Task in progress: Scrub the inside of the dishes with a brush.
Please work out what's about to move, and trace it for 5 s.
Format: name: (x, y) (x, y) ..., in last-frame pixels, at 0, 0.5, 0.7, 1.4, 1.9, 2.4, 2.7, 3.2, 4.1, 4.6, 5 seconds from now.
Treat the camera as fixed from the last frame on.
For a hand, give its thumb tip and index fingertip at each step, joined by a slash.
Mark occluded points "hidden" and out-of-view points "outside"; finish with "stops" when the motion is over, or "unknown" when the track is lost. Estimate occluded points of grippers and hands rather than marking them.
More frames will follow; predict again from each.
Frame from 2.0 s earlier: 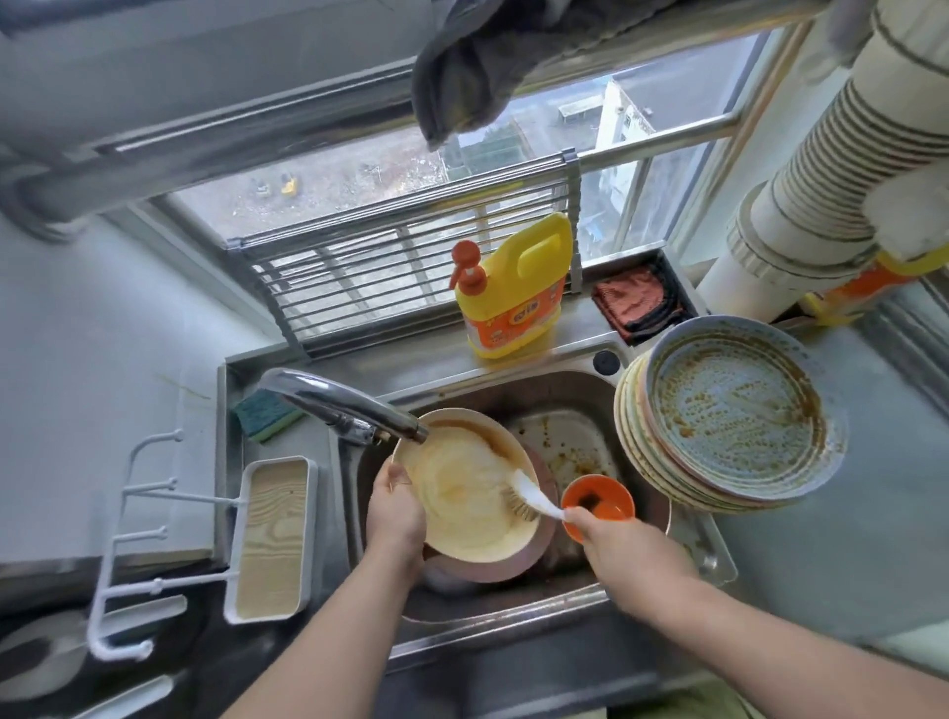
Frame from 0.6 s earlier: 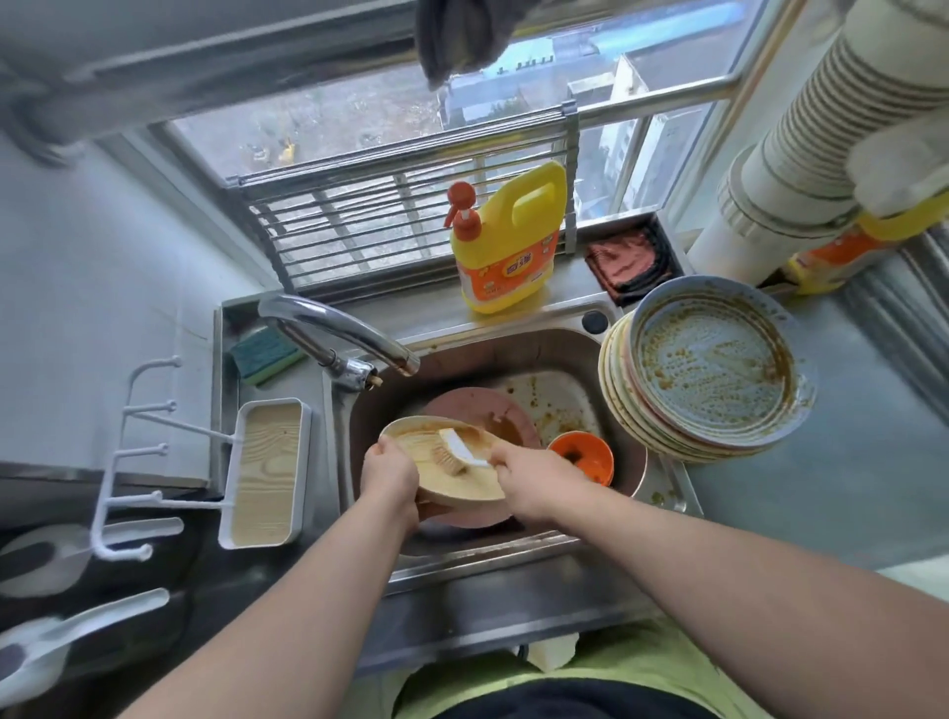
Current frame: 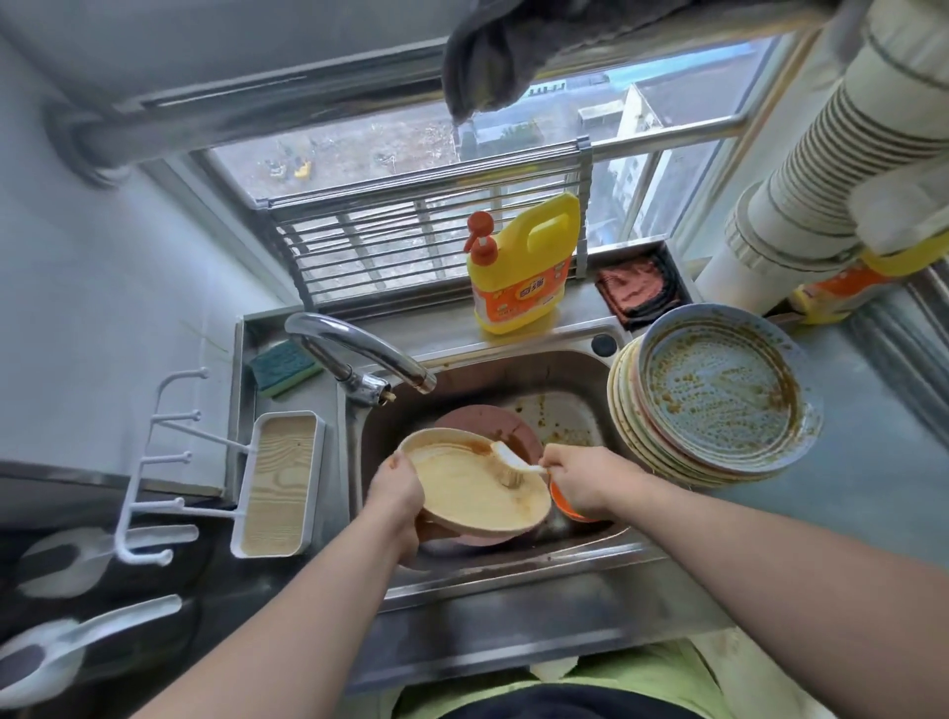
cream plate: (472, 483) (484, 473) (466, 469) (566, 409) (714, 383) (733, 389) stops
pink plate: (489, 427) (489, 427) (489, 427) (489, 427) (489, 427) (489, 427) (489, 427) (445, 362) (470, 370) (466, 411) (478, 414)
white dish brush: (523, 465) (514, 435) (445, 446) (619, 342) (779, 344) (523, 429) (501, 449) (478, 450) (497, 438) (520, 491) (448, 461)
left hand: (396, 451)/(415, 461) (410, 449)/(427, 449) (409, 439)/(425, 439) (479, 382)/(501, 390) (666, 364)/(659, 348) (449, 474)/(442, 462) (437, 509)/(438, 506) (422, 500)/(410, 500) (422, 454)/(400, 427) (384, 434)/(383, 423) (403, 433)/(402, 422)
right hand: (555, 464)/(541, 473) (555, 449)/(534, 448) (482, 450)/(465, 449) (659, 389)/(671, 401) (813, 391)/(836, 409) (566, 437)/(571, 444) (539, 452)/(537, 450) (518, 455)/(520, 455) (530, 447)/(511, 443) (563, 507)/(544, 499) (490, 474)/(475, 471)

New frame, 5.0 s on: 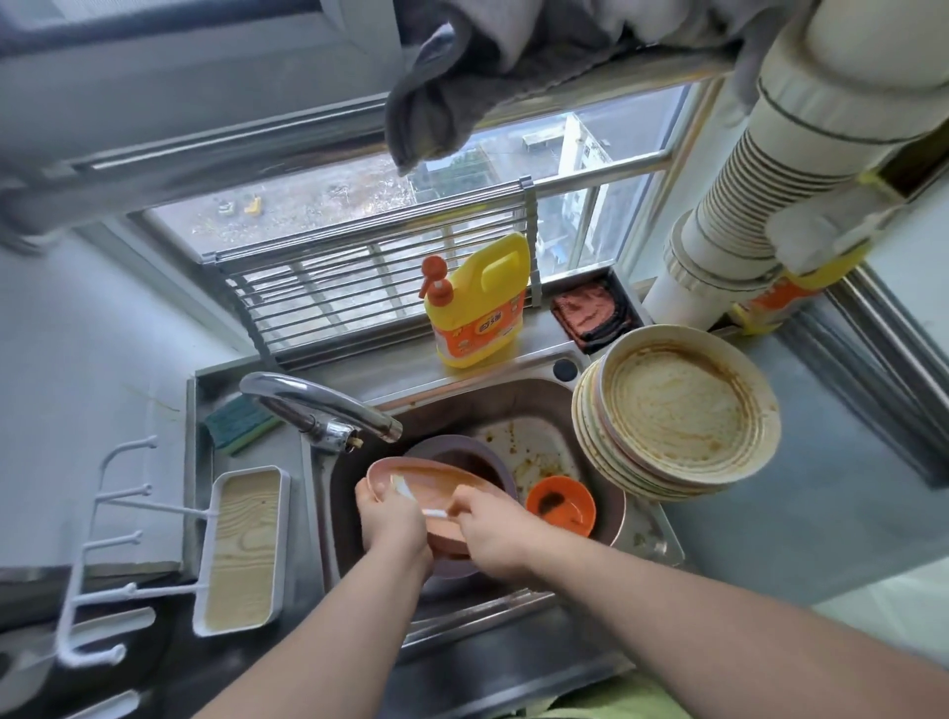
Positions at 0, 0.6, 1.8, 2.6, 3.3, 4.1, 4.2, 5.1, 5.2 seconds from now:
pink plate: (437, 498) (437, 484) (440, 503) (428, 461) (437, 478) (437, 470) (436, 463) (424, 461) (435, 477)
white dish brush: (421, 506) (442, 531) (430, 455) (459, 507) (440, 548) (521, 506) (516, 488) (507, 506) (513, 464)
left hand: (373, 479)/(371, 467) (355, 476)/(363, 460) (379, 462)/(381, 446) (390, 448)/(393, 449) (359, 451)/(360, 435) (356, 443)/(371, 443) (358, 443)/(369, 442) (372, 436)/(368, 429) (390, 444)/(380, 435)
right hand: (464, 514)/(449, 512) (502, 533)/(484, 530) (459, 474)/(445, 471) (487, 530)/(484, 537) (483, 573)/(479, 577) (561, 529)/(554, 531) (551, 513)/(544, 518) (541, 532)/(533, 531) (548, 486)/(539, 490)

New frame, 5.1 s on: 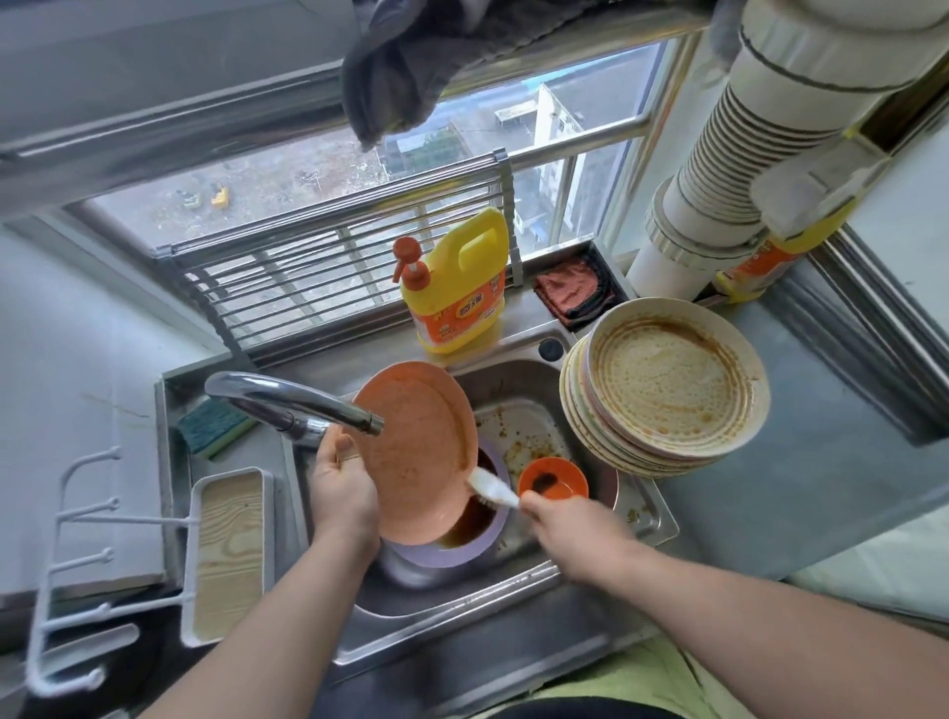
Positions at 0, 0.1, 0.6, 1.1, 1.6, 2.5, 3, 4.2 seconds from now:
pink plate: (412, 452) (425, 467) (425, 473) (422, 478) (543, 429) (679, 377) stops
lavender plate: (460, 531) (460, 531) (460, 531) (460, 531) (460, 531) (460, 531) (394, 441) (466, 487)
white dish brush: (500, 492) (504, 449) (444, 548) (410, 540) (610, 343) (467, 486) (442, 463) (461, 465)
left hand: (356, 430)/(352, 423) (375, 437)/(365, 428) (320, 451)/(339, 454) (327, 454)/(352, 469) (427, 405)/(458, 417) (412, 530)/(373, 533) (401, 515)/(402, 514) (392, 523)/(389, 462)
right hand: (535, 516)/(527, 515) (541, 470)/(531, 474) (489, 564)/(481, 564) (450, 561)/(443, 559) (635, 393)/(651, 396) (529, 487)/(513, 484) (477, 472)/(486, 478) (491, 487)/(475, 484)

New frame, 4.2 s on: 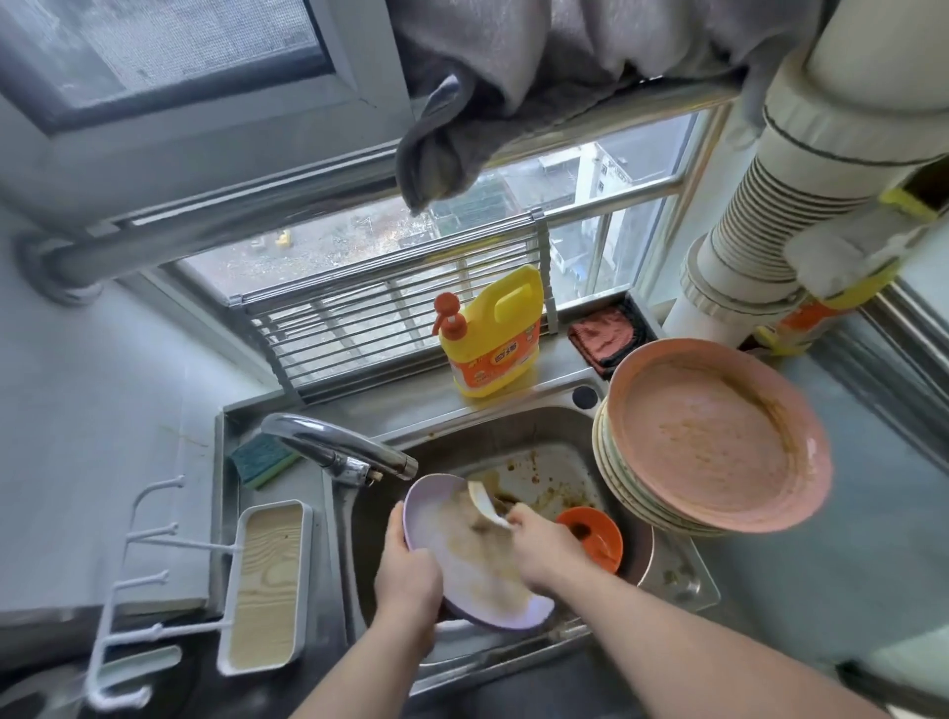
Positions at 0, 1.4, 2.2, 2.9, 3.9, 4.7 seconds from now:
lavender plate: (474, 553) (455, 561) (462, 569) (430, 539) (441, 511) (437, 518)
white dish brush: (491, 510) (498, 502) (492, 497) (481, 571) (518, 496) (525, 543)
left hand: (421, 565)/(421, 503) (387, 506)/(391, 494) (395, 519)/(407, 510) (367, 493)/(378, 482) (381, 472)/(388, 455) (379, 471)/(398, 465)
right hand: (520, 535)/(504, 531) (531, 530)/(513, 522) (544, 526)/(516, 511) (535, 578)/(524, 582) (557, 514)/(545, 515) (581, 576)/(547, 548)

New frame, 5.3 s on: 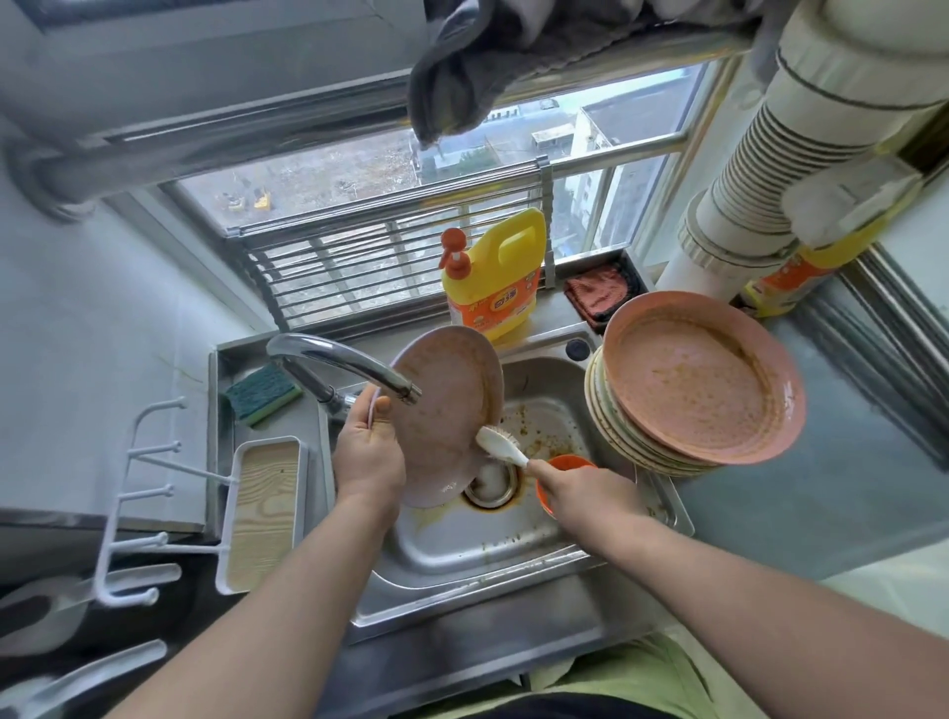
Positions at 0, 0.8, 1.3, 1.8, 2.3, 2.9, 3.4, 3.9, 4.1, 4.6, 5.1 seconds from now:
lavender plate: (440, 417) (441, 459) (451, 438) (465, 440) (462, 461) (441, 481) (432, 494) (444, 498) (455, 496) (462, 487) (468, 491)
white dish brush: (507, 451) (428, 419) (510, 475) (423, 456) (513, 427) (506, 449) (534, 457) (521, 462) (510, 462) (529, 435) (538, 424)
left hand: (381, 387)/(387, 392) (390, 416)/(394, 400) (405, 411)/(397, 396) (374, 412)/(396, 420) (386, 429)/(393, 420) (355, 458)/(363, 464) (374, 490)/(380, 486) (413, 527)/(403, 505) (409, 516)/(394, 492) (410, 468)/(399, 456) (424, 506)/(405, 514)
right hand: (565, 483)/(524, 461) (519, 443)/(449, 420) (550, 500)/(528, 494) (455, 486)/(445, 488) (538, 440)/(537, 450) (535, 453)/(537, 465) (549, 464)/(547, 488) (527, 469)/(529, 497) (517, 470)/(519, 496) (558, 459)/(548, 462) (543, 473)/(542, 442)

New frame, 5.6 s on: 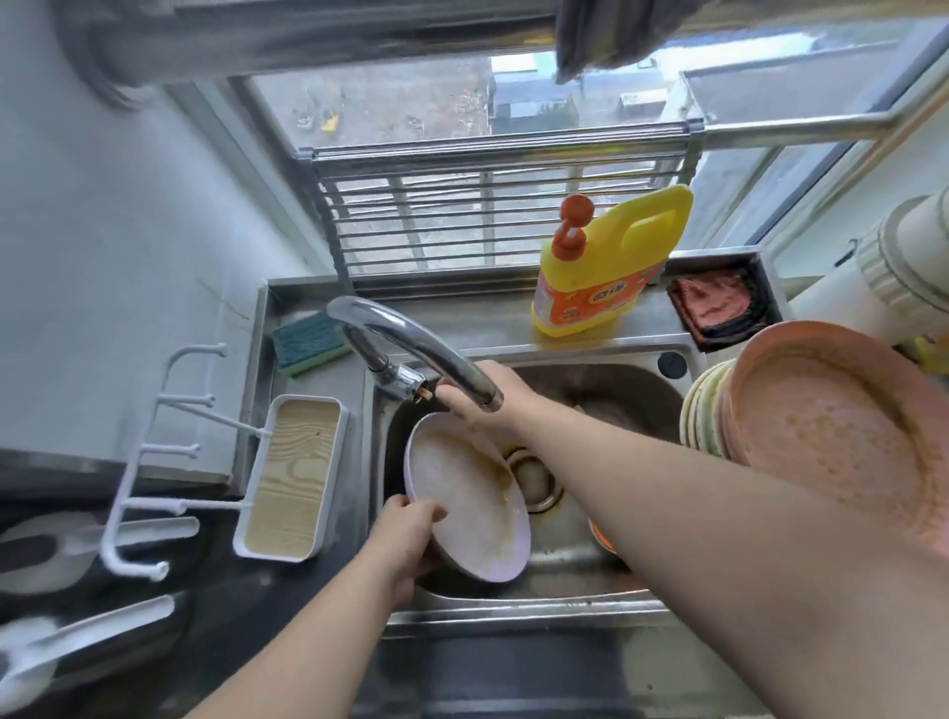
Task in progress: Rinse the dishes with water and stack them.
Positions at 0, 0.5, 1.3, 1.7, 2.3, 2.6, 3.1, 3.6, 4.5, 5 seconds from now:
lavender plate: (467, 497) (474, 490) (471, 484) (471, 473) (476, 492) (472, 494) (466, 494) (478, 491) (497, 478) (623, 464)
left hand: (442, 514)/(435, 504) (442, 511)/(439, 497) (445, 500)/(442, 498) (440, 491)/(440, 491) (442, 508)/(445, 508) (437, 509)/(440, 508) (433, 511)/(434, 507) (444, 508)/(444, 505) (431, 471)/(439, 454) (500, 427)/(509, 435)
right hand: (447, 403)/(452, 407) (423, 397)/(432, 397) (482, 417)/(487, 442) (506, 399)/(508, 427) (499, 419)/(484, 412) (495, 382)/(475, 384) (489, 417)/(467, 426) (484, 411)/(471, 404) (576, 466)/(584, 470) (688, 476)/(690, 454)

